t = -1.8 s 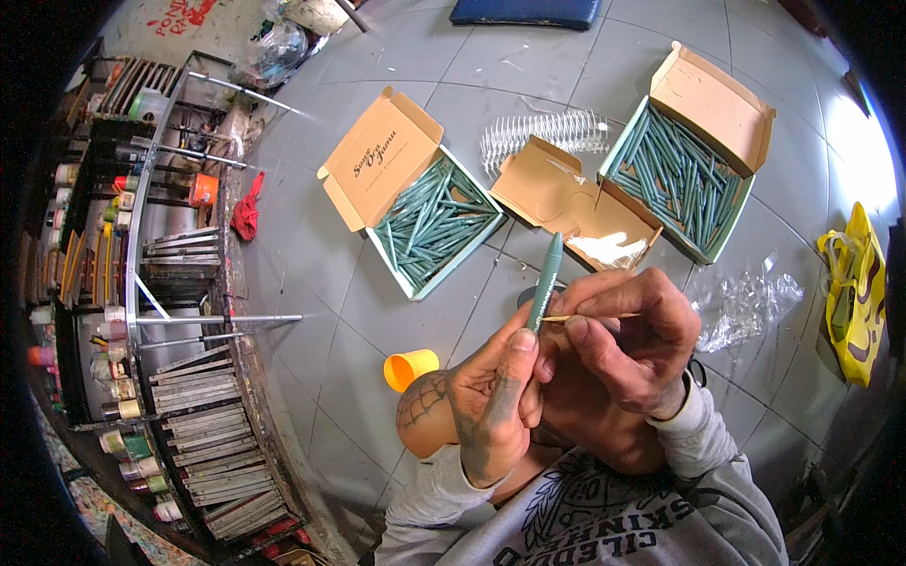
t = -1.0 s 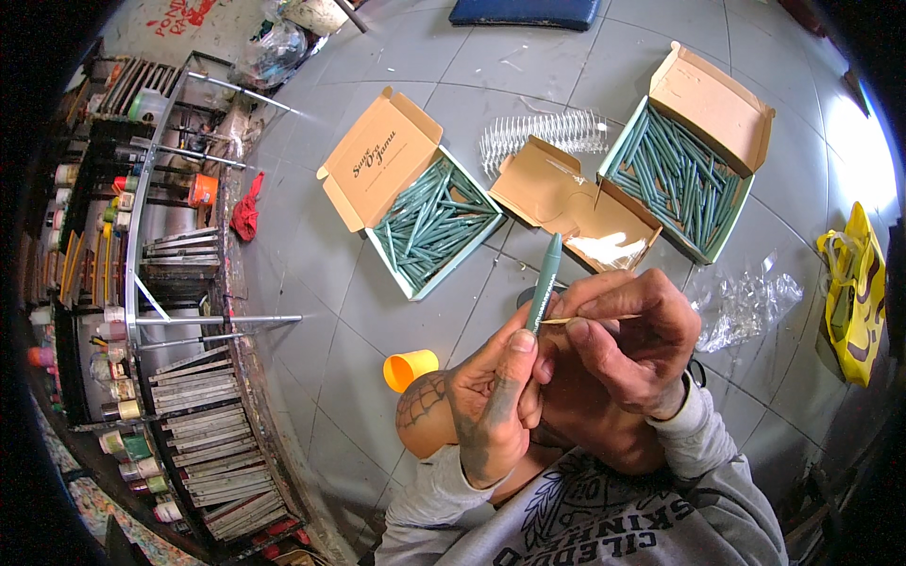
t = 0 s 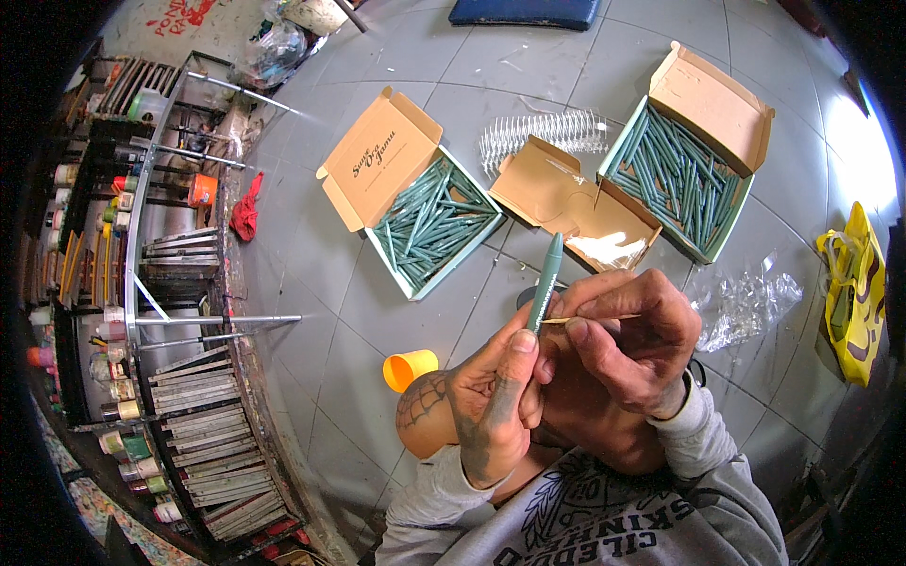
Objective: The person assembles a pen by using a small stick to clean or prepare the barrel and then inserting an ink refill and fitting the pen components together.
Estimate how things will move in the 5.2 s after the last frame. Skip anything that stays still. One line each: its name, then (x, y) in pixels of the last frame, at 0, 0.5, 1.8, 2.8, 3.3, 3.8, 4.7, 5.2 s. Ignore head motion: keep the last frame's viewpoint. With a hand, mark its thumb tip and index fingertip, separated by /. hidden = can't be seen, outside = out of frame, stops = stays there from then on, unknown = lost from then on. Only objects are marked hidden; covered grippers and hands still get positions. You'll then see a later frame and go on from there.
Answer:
teal pen with white lettering: (541, 300) (542, 300) (543, 301) (543, 302) (543, 302) (544, 301) (554, 302) (577, 302)
thin wooden toothpick: (583, 320) (584, 318) (587, 318) (588, 316) (588, 316) (588, 319) (663, 297) (622, 335)
left hand: (520, 337)/(534, 296) (520, 337)/(535, 296) (520, 338)/(530, 297) (522, 336)/(534, 299) (522, 337)/(534, 299) (521, 337)/(535, 298) (527, 326)/(557, 301) (549, 331)/(583, 302)
right hand: (585, 326)/(590, 309) (581, 328)/(594, 314) (585, 327)/(590, 307) (584, 324)/(593, 306) (585, 324)/(591, 306) (583, 327)/(598, 314) (655, 292)/(665, 277) (607, 335)/(626, 320)

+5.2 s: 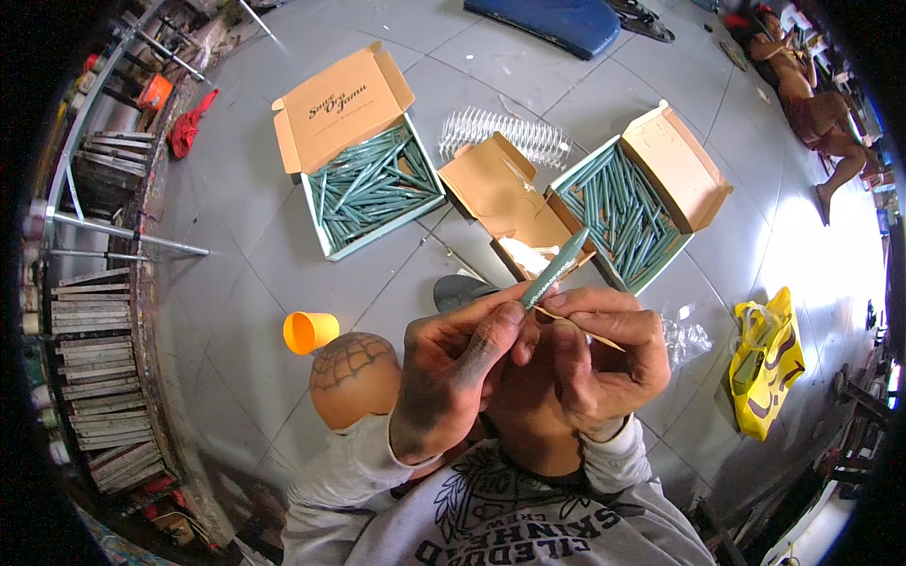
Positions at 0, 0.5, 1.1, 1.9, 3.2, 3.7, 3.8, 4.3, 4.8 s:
teal pen with white lettering: (538, 289) (534, 289) (534, 287) (534, 285) (534, 283) (535, 283) (536, 283) (536, 285) (451, 281)
thin wooden toothpick: (579, 328) (577, 326) (575, 324) (574, 323) (578, 320) (579, 320) (580, 320) (578, 317) (617, 306)
left hand: (511, 308)/(537, 292) (506, 309)/(537, 290) (507, 308)/(535, 288) (507, 314)/(533, 288) (505, 311)/(529, 289) (506, 313)/(531, 289) (507, 314)/(532, 288) (507, 314)/(532, 291) (445, 297)/(462, 261)
right hand: (563, 325)/(586, 315) (555, 319)/(584, 315) (558, 316)/(584, 312) (556, 316)/(582, 311) (559, 315)/(583, 307) (558, 313)/(582, 308) (560, 314)/(581, 307) (561, 312)/(580, 306) (611, 305)/(619, 293)

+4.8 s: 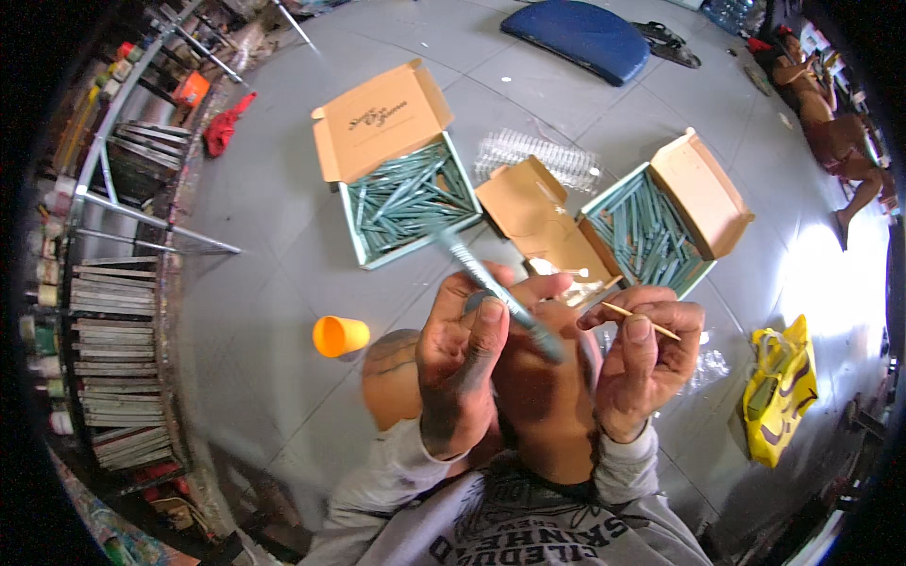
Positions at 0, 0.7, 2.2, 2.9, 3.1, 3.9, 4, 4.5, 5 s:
teal pen with white lettering: (497, 291) (526, 362) (548, 350) stops
thin wooden toothpick: (641, 321) (595, 290) (576, 383) stops
left hand: (492, 305)/(507, 275) (496, 395)/(467, 329) (507, 390)/(509, 354) stops
right hand: (637, 320)/(644, 310) (581, 296)/(598, 276) (556, 375)/(581, 373) (553, 375)/(575, 376) (553, 375)/(575, 376) (550, 373)/(572, 375) (551, 373)/(575, 375) (552, 373)/(579, 375) (553, 368)/(575, 368)

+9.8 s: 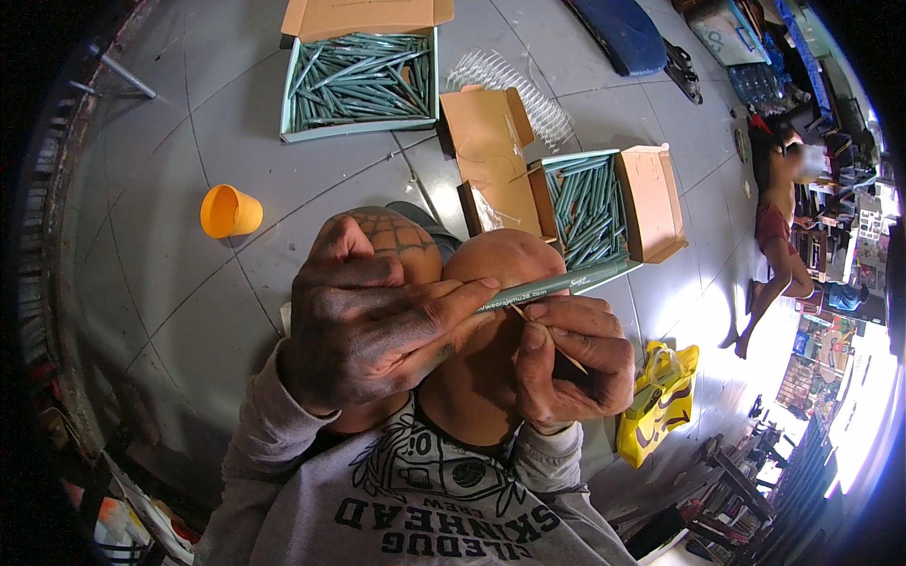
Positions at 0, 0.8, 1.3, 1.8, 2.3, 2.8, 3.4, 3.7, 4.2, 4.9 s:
teal pen with white lettering: (534, 290) (537, 292) (537, 291) (537, 290) (539, 290) (537, 293) (536, 293) (569, 323) (675, 204) (650, 200)
thin wooden toothpick: (549, 340) (551, 341) (551, 340) (550, 339) (571, 338) (528, 379) (749, 340) hidden hidden hidden
left hand: (451, 328)/(485, 290) (451, 332)/(489, 291) (451, 333)/(489, 289) (455, 332)/(491, 289) (457, 330)/(487, 289) (458, 321)/(483, 291) (471, 312)/(481, 277) (494, 315)/(554, 281) (685, 300)/(685, 234) (687, 180)/(662, 212)
right hand: (533, 324)/(561, 333) (533, 325)/(562, 335) (527, 322)/(564, 329) (527, 320)/(564, 330) (553, 336)/(588, 336) (501, 368)/(538, 359) (749, 320)/(750, 326) (648, 327)/(604, 313) (648, 298)/(600, 275) (634, 266)/(581, 258)

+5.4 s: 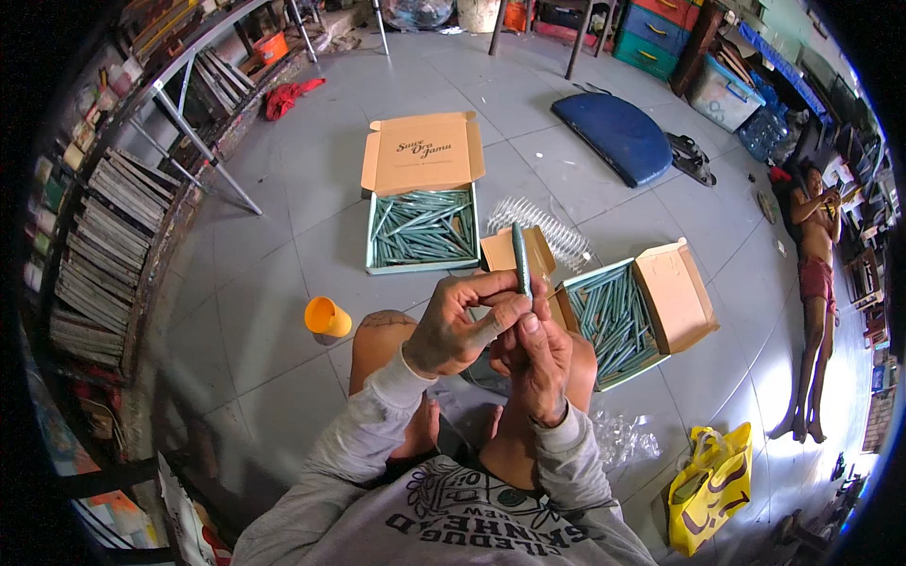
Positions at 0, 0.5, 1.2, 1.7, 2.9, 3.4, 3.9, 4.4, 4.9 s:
teal pen with white lettering: (524, 279) (452, 182) (391, 161) (404, 184) hidden hidden hidden hidden hidden
teal pen: hidden hidden hidden hidden hidden hidden (489, 339) (485, 341) (579, 316)
left hand: (521, 307)/(536, 290) (438, 179)/(459, 170) (381, 167)/(379, 147) (397, 187)/(396, 172) (405, 254)/(408, 247) (417, 259)/(418, 249) (466, 328)/(462, 329) (489, 312)/(463, 318) (432, 228)/(417, 244)
right hand: (533, 316)/(512, 295) (569, 305)/(527, 273) (612, 306)/(574, 302) (617, 312)/(579, 309) (528, 422)/(530, 416) (536, 434)/(543, 421) (500, 362)/(517, 337) (494, 362)/(496, 363) (568, 319)/(568, 311)

